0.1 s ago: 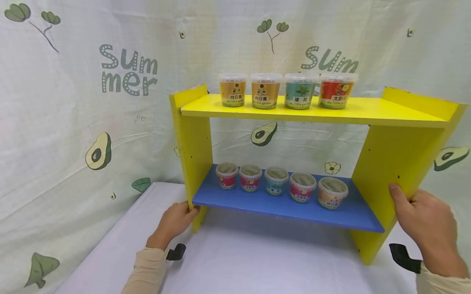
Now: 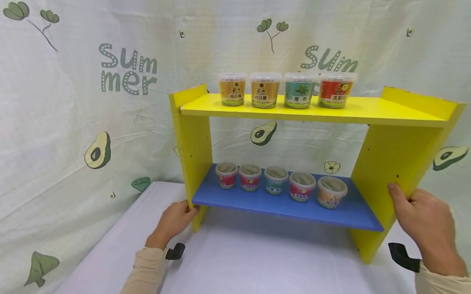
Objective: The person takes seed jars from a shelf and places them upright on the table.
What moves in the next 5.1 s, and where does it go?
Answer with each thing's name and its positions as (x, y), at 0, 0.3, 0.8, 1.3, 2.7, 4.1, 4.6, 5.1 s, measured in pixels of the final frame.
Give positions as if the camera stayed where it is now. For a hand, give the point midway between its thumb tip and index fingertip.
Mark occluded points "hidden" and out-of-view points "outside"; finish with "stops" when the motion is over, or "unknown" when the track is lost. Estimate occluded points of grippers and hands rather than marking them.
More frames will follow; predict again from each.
left hand: (196, 212) (196, 204) (197, 190) stops
right hand: (407, 201) (405, 196) (404, 193) (411, 191) (449, 119) (380, 70) (365, 69) (347, 71)

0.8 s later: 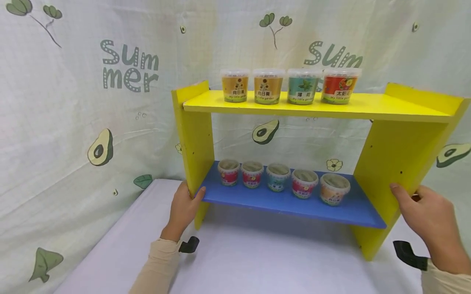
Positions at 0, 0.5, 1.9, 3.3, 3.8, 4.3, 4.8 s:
right hand: (408, 190) (415, 188) (456, 114) (384, 66) (370, 64) (351, 67) (346, 73)

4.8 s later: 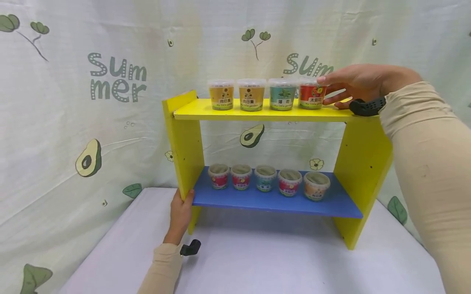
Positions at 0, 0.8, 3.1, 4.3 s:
clear seed jar with red label: (313, 94) (315, 93) hidden (321, 166)

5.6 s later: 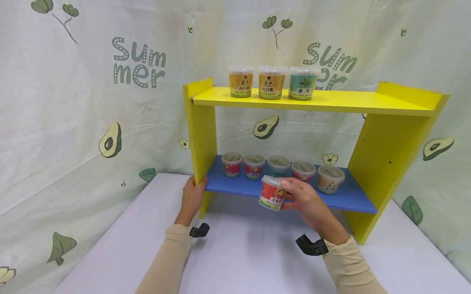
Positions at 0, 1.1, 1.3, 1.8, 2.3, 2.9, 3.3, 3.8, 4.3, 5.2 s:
clear seed jar with red label: (274, 193) (244, 212) (241, 214) (233, 218) (228, 221) (226, 224) (225, 227) stops
right hand: (281, 184) (250, 205) (245, 208) (236, 212) (231, 214) (229, 217) (227, 222) stops

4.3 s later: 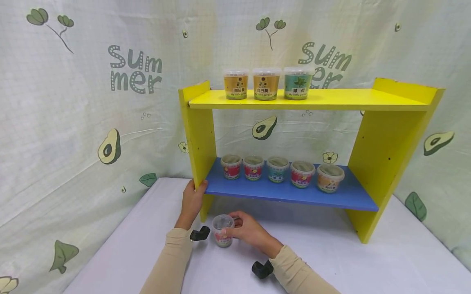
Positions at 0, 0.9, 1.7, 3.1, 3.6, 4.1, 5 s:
right hand: (226, 227) (225, 227) (225, 228) (257, 216) (267, 211) (277, 204) (292, 196)

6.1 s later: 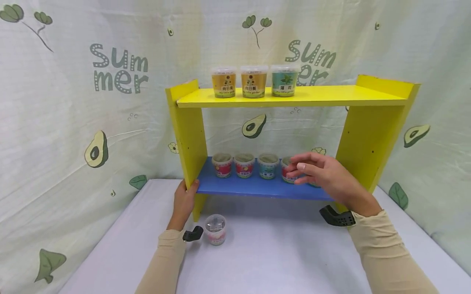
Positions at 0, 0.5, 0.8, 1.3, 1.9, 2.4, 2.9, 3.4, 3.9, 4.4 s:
right hand: (297, 165) (311, 140) (322, 121) (330, 91) (329, 65) (317, 64) (306, 62) (296, 61) (284, 67) (284, 69)

